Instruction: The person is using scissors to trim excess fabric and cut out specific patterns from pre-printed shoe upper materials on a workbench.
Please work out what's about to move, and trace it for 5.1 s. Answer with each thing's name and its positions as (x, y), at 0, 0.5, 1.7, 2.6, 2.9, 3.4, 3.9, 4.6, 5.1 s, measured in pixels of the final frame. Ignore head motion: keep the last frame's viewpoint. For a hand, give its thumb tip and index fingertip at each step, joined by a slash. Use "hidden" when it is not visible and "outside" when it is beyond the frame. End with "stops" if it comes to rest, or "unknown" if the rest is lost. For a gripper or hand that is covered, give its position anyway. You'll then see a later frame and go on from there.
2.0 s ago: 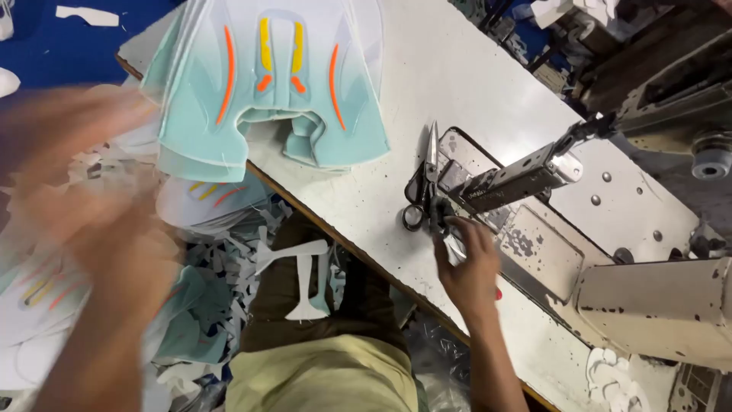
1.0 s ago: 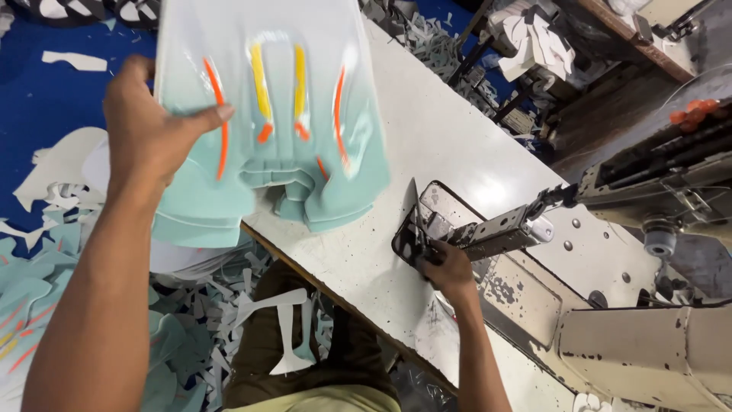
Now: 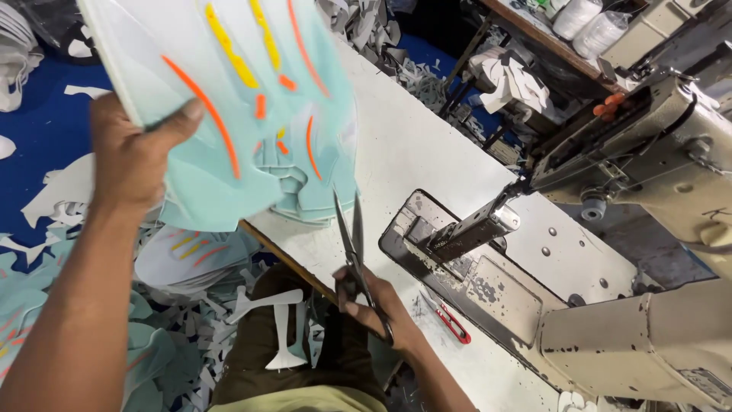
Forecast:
large black-handled scissors: (356, 265) (377, 225) (382, 210) (375, 226) (382, 238) stops
mint and white shoe upper: (234, 57) (346, 115) (331, 121) (346, 131) (370, 149) (380, 157) (382, 167) (385, 176) (382, 185)
left hand: (208, 108)/(205, 100) (291, 180)/(303, 142) (325, 218)/(320, 188) (306, 214)/(308, 181) (310, 192)/(313, 162) (319, 183)/(326, 157) (322, 190)/(331, 160) (328, 197)/(337, 166) (329, 208)/(336, 171)
right hand: (347, 308)/(338, 281) (367, 269)/(364, 245) (347, 290)/(351, 269) (358, 271)/(360, 258) (370, 297)/(361, 277) (370, 287)/(360, 280) (373, 291)/(359, 279) (375, 282)/(364, 273) (365, 275)/(368, 277)

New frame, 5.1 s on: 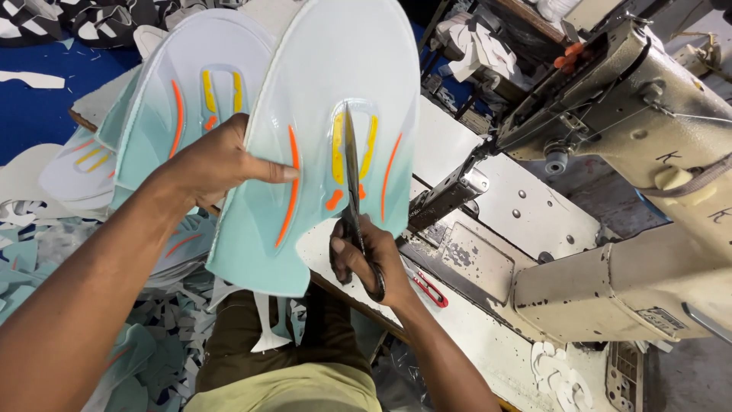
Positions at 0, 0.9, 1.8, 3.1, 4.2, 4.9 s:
large black-handled scissors: (353, 206) (354, 189) (361, 149) (353, 156) (325, 173) (343, 172)
mint and white shoe upper: (343, 149) (337, 174) (355, 177) (348, 185) (339, 164) (326, 157)
left hand: (293, 177)/(299, 142) (314, 176)/(318, 145) (315, 169)/(314, 131) (293, 192)/(289, 170) (289, 192)/(284, 165) (289, 168)/(276, 139)
right hand: (334, 242)/(339, 246) (329, 248)/(325, 228) (348, 236)/(346, 221) (314, 244)/(313, 257) (332, 262)/(327, 247) (334, 278)/(330, 260)

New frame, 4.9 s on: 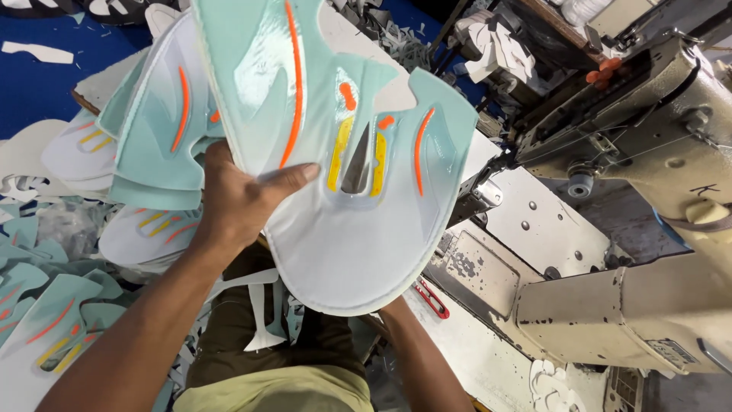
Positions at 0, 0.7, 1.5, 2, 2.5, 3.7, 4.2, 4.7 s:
large black-handled scissors: (357, 169) (359, 166) (358, 179) (363, 186) (359, 184) (381, 239) (349, 340) hidden
mint and white shoe upper: (349, 160) (348, 166) (346, 192) (341, 210) (328, 213) (50, 345) hidden hidden
mint and white shoe upper: (183, 103) (183, 103) (183, 103) (183, 103) (183, 103) (183, 103) (233, 85) (274, 51)
left hand: (312, 170)/(300, 139) (321, 184)/(309, 154) (325, 211)/(315, 177) (301, 215)/(300, 167) (285, 211)/(285, 151) (138, 157)/(92, 115) (208, 128)/(134, 95) (212, 73)/(159, 17)
right hand: (341, 277)/(337, 258) (332, 279)/(337, 250) (368, 268)/(370, 245) (378, 263)/(378, 242) (367, 270)/(364, 249) (371, 262)/(380, 262) (595, 318)/(594, 280) unknown

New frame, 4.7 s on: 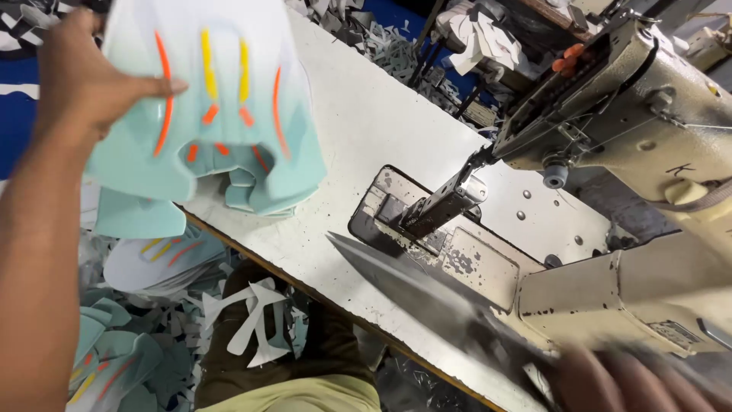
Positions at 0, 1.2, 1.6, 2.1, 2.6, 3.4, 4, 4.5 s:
large black-handled scissors: hidden (359, 206) (367, 195) (368, 198) (357, 230) (336, 243) stops
mint and white shoe upper: (223, 71) (248, 117) (256, 129) (265, 139) (289, 161) (301, 171) (313, 189) (310, 196)
left hand: (180, 93)/(120, 43) (269, 193)/(259, 155) (275, 204)/(272, 178) (275, 215)/(272, 185) (272, 226)/(275, 197) (270, 187)/(267, 154) (282, 199)/(275, 162) (281, 207)/(284, 173)

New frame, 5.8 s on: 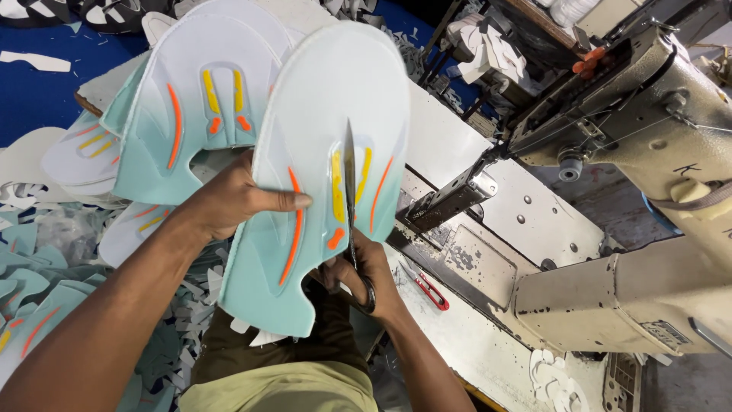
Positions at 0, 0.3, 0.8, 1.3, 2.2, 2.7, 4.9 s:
large black-handled scissors: (350, 217) (345, 228) (355, 192) (336, 182) (358, 176) (339, 175) (349, 187)
mint and white shoe upper: (337, 183) (332, 190) (342, 208) (330, 196) (346, 205) (345, 204) (344, 176)
left hand: (303, 205)/(312, 175) (296, 188)/(299, 165) (314, 204)/(318, 175) (297, 173)/(297, 142) (314, 192)/(310, 140) (285, 188)/(281, 154) (304, 209)/(302, 169)
right hand: (332, 256)/(327, 248) (335, 267)/(328, 249) (335, 259)/(331, 250) (333, 252)/(332, 238) (333, 269)/(343, 244) (333, 271)/(348, 237) (350, 269)/(339, 254)

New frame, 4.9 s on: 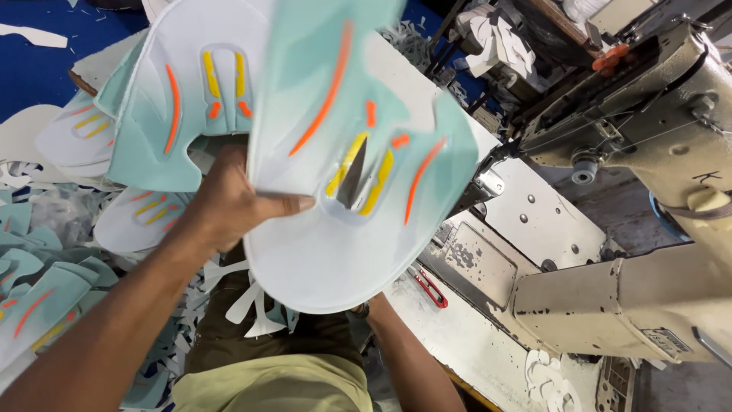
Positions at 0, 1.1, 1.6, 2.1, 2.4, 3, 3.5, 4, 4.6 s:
large black-handled scissors: (352, 181) (357, 173) (358, 177) (355, 183) (354, 189) (352, 185) (343, 187) (345, 222) (319, 243)
mint and white shoe upper: (352, 172) (344, 165) (342, 170) (335, 188) (334, 200) (317, 214) (302, 216) (25, 287) hidden
mint and white shoe upper: (217, 80) (217, 80) (217, 80) (217, 80) (217, 80) (217, 80) (217, 80) (217, 80) (238, 47)
left hand: (310, 204)/(309, 163) (311, 188)/(303, 161) (314, 198)/(306, 164) (315, 219)/(307, 188) (308, 229)/(301, 187) (269, 226)/(276, 160) (248, 221)/(260, 162) (101, 125)/(71, 102) (199, 84)/(163, 46)
right hand: (350, 263)/(340, 248) (359, 264)/(352, 248) (366, 262)/(360, 247) (376, 260)/(369, 245) (381, 260)/(373, 246) (379, 251)/(370, 236) (354, 277)/(361, 243) (335, 258)/(340, 258) (313, 285)/(311, 266)

